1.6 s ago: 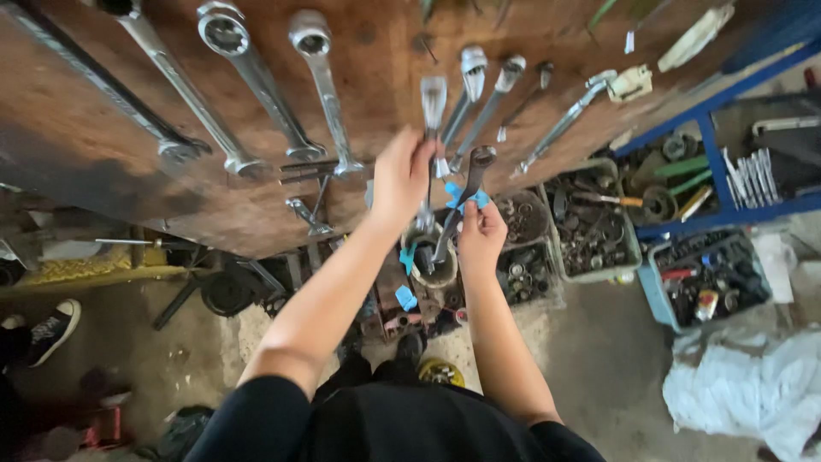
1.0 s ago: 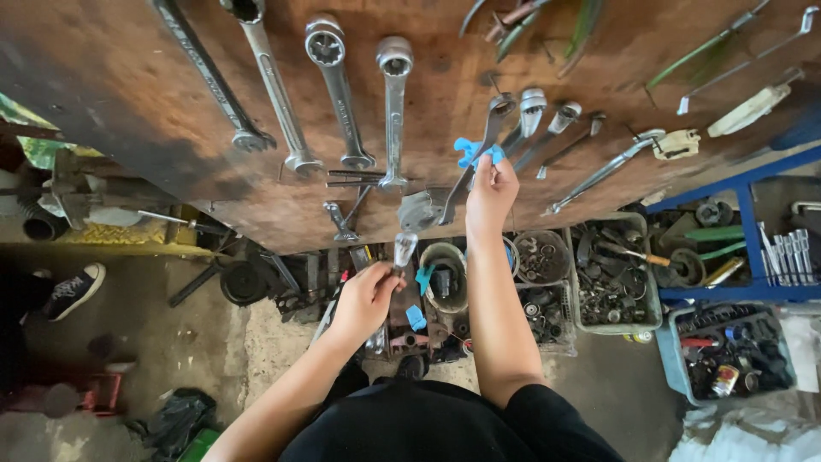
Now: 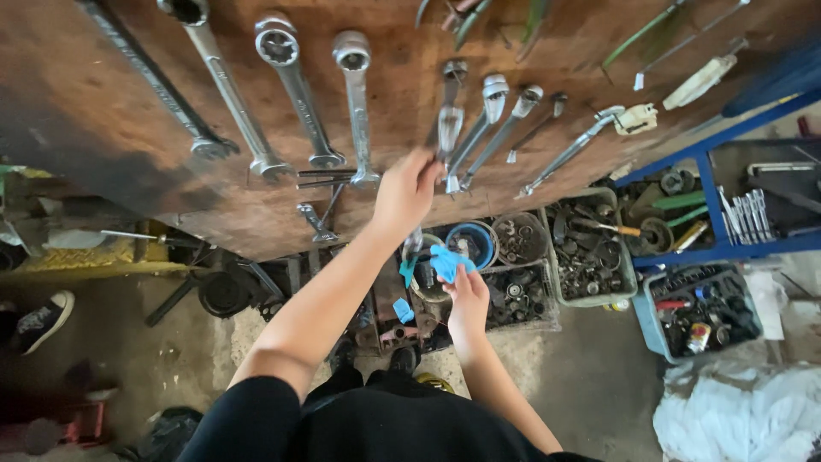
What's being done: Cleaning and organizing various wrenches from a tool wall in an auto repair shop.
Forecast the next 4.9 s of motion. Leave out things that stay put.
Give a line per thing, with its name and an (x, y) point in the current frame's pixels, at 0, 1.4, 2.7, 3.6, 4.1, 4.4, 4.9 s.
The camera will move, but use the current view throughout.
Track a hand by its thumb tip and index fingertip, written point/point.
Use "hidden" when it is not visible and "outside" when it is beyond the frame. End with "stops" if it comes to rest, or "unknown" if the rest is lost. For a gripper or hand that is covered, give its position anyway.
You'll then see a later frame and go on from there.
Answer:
blue cleaning cloth: (449, 262) (401, 138) (307, 293) (346, 356) (392, 424) (425, 451) (468, 408)
large silver combination wrench: (358, 113) (369, 109) (245, 327) (241, 452) outside outside (353, 428)
shiny offset ring wrench: (431, 182) (429, 143) stops
left hand: (437, 167)/(435, 163) (322, 327)/(316, 320) (263, 311)/(251, 271) (310, 383)/(309, 381) (340, 418)/(356, 397) (383, 390)/(389, 385) (385, 402)/(371, 394)
right hand: (463, 267)/(451, 264) (400, 151)/(396, 154) (310, 302)/(308, 291) (347, 384)/(352, 354) (409, 432)/(388, 423) outside/(424, 454) (467, 410)/(471, 407)

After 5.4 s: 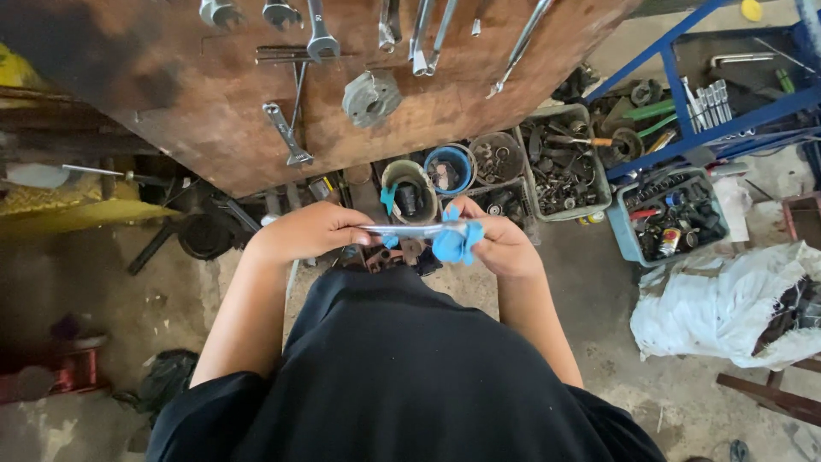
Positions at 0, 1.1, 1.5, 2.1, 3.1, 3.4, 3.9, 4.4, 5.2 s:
blue cleaning cloth: (455, 240) (344, 177) (315, 165) (264, 173) (298, 162) (294, 153) (306, 181) (295, 156) (302, 178)
large silver combination wrench: (366, 231) (274, 189) (254, 185) (260, 186) (266, 205) (266, 198) (288, 195) (265, 198) (268, 214)
left hand: (367, 241)/(377, 238) (270, 200)/(289, 204) (249, 190)/(272, 202) (256, 190)/(276, 212) (244, 199)/(267, 245) (259, 196)/(282, 233) (269, 198)/(287, 225) (255, 204)/(274, 232) (253, 217)/(278, 247)
right hand: (483, 245)/(459, 249) (357, 185)/(343, 172) (317, 172)/(313, 164) (285, 179)/(278, 185) (315, 173)/(322, 146) (325, 162)/(312, 143) (324, 182)/(318, 189) (318, 162)/(311, 148) (314, 186)/(315, 166)

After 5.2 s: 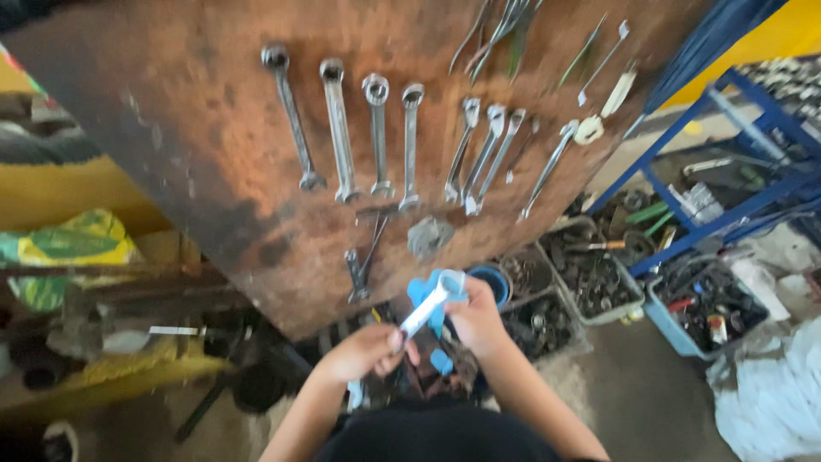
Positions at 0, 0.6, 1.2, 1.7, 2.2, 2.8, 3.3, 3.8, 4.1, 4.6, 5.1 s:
blue cleaning cloth: (430, 298) (424, 315) (433, 298) (439, 311) (450, 311) (498, 322) (508, 307) (516, 317) (499, 317) (513, 327) (507, 341)
large silver combination wrench: (405, 331) (421, 329) (427, 327) (448, 302) (446, 272) (443, 265) (420, 278) (426, 278) (430, 277) (434, 293) (420, 294)
left hand: (396, 335)/(411, 360) (408, 334)/(427, 348) (427, 349)/(429, 362) (429, 341)/(433, 306) (451, 253)/(460, 260) (441, 243)/(451, 250) (384, 255)/(392, 261) (385, 255)/(398, 260) (398, 258)/(411, 263) (392, 274)/(405, 280) (378, 274)/(393, 279)
right hand: (442, 302)/(437, 287) (432, 320)/(426, 323) (441, 298)/(436, 296) (442, 311)/(440, 309) (449, 309)/(448, 298) (496, 326)/(503, 315) (515, 300)/(501, 302) (535, 314)/(518, 315) (515, 310)/(499, 315) (517, 313)/(510, 317) (504, 332)/(503, 345)

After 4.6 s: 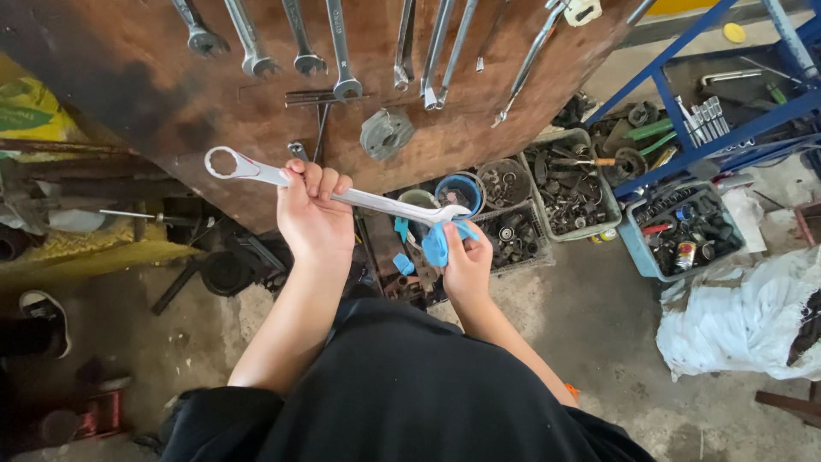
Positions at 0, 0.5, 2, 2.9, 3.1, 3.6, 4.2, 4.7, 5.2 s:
blue cleaning cloth: (443, 240) (435, 254) (375, 213) (373, 225) (369, 229) (360, 228) (327, 241) (329, 237) (331, 249)
large silver combination wrench: (336, 193) (310, 191) (270, 163) (249, 155) (252, 153) (235, 156) (231, 152) (246, 148) (257, 159)
left hand: (283, 166)/(297, 174) (253, 163)/(273, 170) (218, 122)/(237, 133) (200, 112)/(217, 121) (206, 113)/(223, 122) (186, 114)/(202, 125) (179, 109)/(200, 124) (205, 100)/(221, 113) (219, 109)/(236, 119)
right hand: (449, 225)/(440, 229) (433, 244)/(432, 258) (388, 216)/(371, 201) (370, 228)/(365, 206) (352, 230)/(359, 216) (381, 222)/(352, 204) (334, 234)/(324, 227) (336, 238)/(330, 238) (337, 249)/(330, 253)

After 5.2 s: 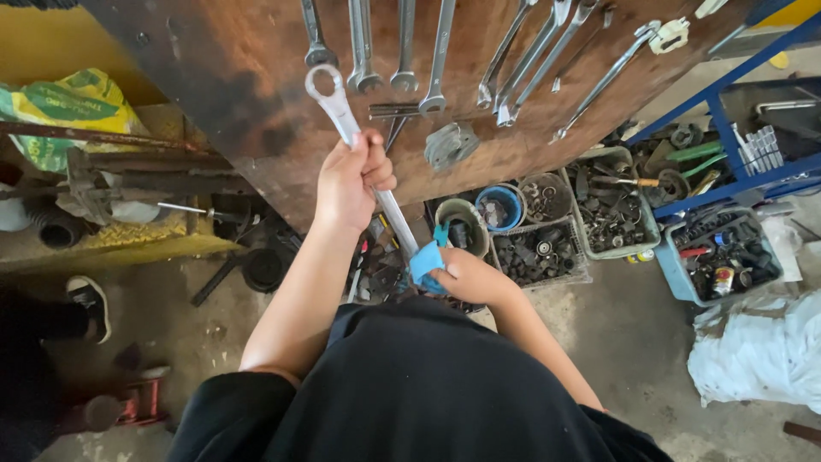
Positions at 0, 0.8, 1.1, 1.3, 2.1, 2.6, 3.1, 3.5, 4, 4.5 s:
blue cleaning cloth: (427, 266) (440, 236) (444, 244) (457, 246) (542, 281) (549, 268) (541, 279) (559, 244) (550, 271) (583, 264)
large silver combination wrench: (375, 177) (326, 192) (335, 196) (349, 197) (470, 210) (460, 213) (458, 293) (469, 292) (458, 296) (461, 278)
left hand: (354, 130)/(369, 141) (278, 162)/(294, 161) (292, 166)/(307, 169) (309, 170)/(325, 172) (442, 181)/(456, 187) (468, 199)/(488, 203) (477, 309)/(471, 303) (498, 297)/(489, 298) (479, 309)/(469, 303) (479, 293)/(477, 293)
right hand: (433, 266)/(425, 270) (459, 253)/(444, 211) (459, 240)/(467, 213) (466, 249)/(477, 231) (538, 265)/(530, 287) (550, 265)/(562, 290) (534, 286)/(529, 291) (549, 250)/(540, 252) (547, 278)/(542, 282) (613, 259)/(577, 259)

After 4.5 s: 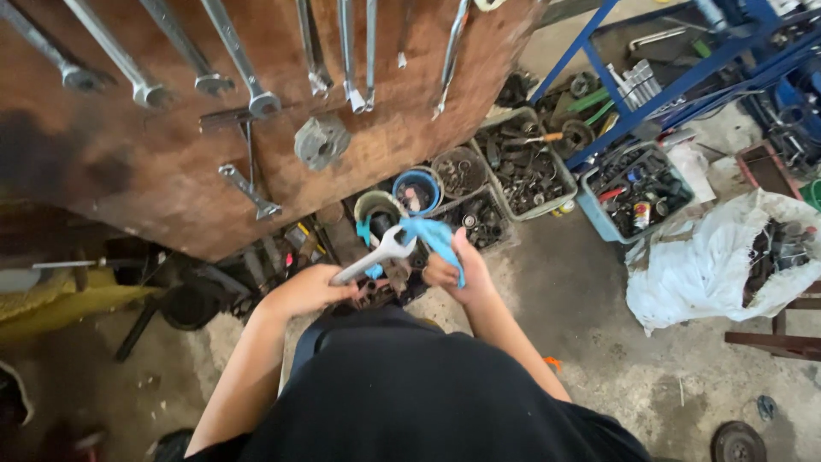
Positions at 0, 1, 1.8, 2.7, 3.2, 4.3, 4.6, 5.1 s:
blue cleaning cloth: (435, 240) (419, 221) (369, 237) (358, 232) (358, 232) (358, 217) (345, 213) (350, 228)
large silver combination wrench: (331, 282) (321, 293) (345, 277) (358, 266) (349, 242) (308, 278) (283, 290) (267, 312)
left hand: (352, 293)/(354, 293) (346, 295)/(348, 300) (370, 279)/(365, 286) (373, 273)/(367, 271) (354, 244)/(353, 254) (324, 276)/(315, 244) (297, 291)/(287, 265) (278, 317)/(284, 279)
right hand: (463, 228)/(427, 237) (422, 218)/(415, 209) (383, 273)/(382, 257) (374, 260)/(356, 229) (380, 255)/(374, 251) (379, 215)/(352, 213) (364, 208)/(342, 205) (346, 230)/(341, 245)

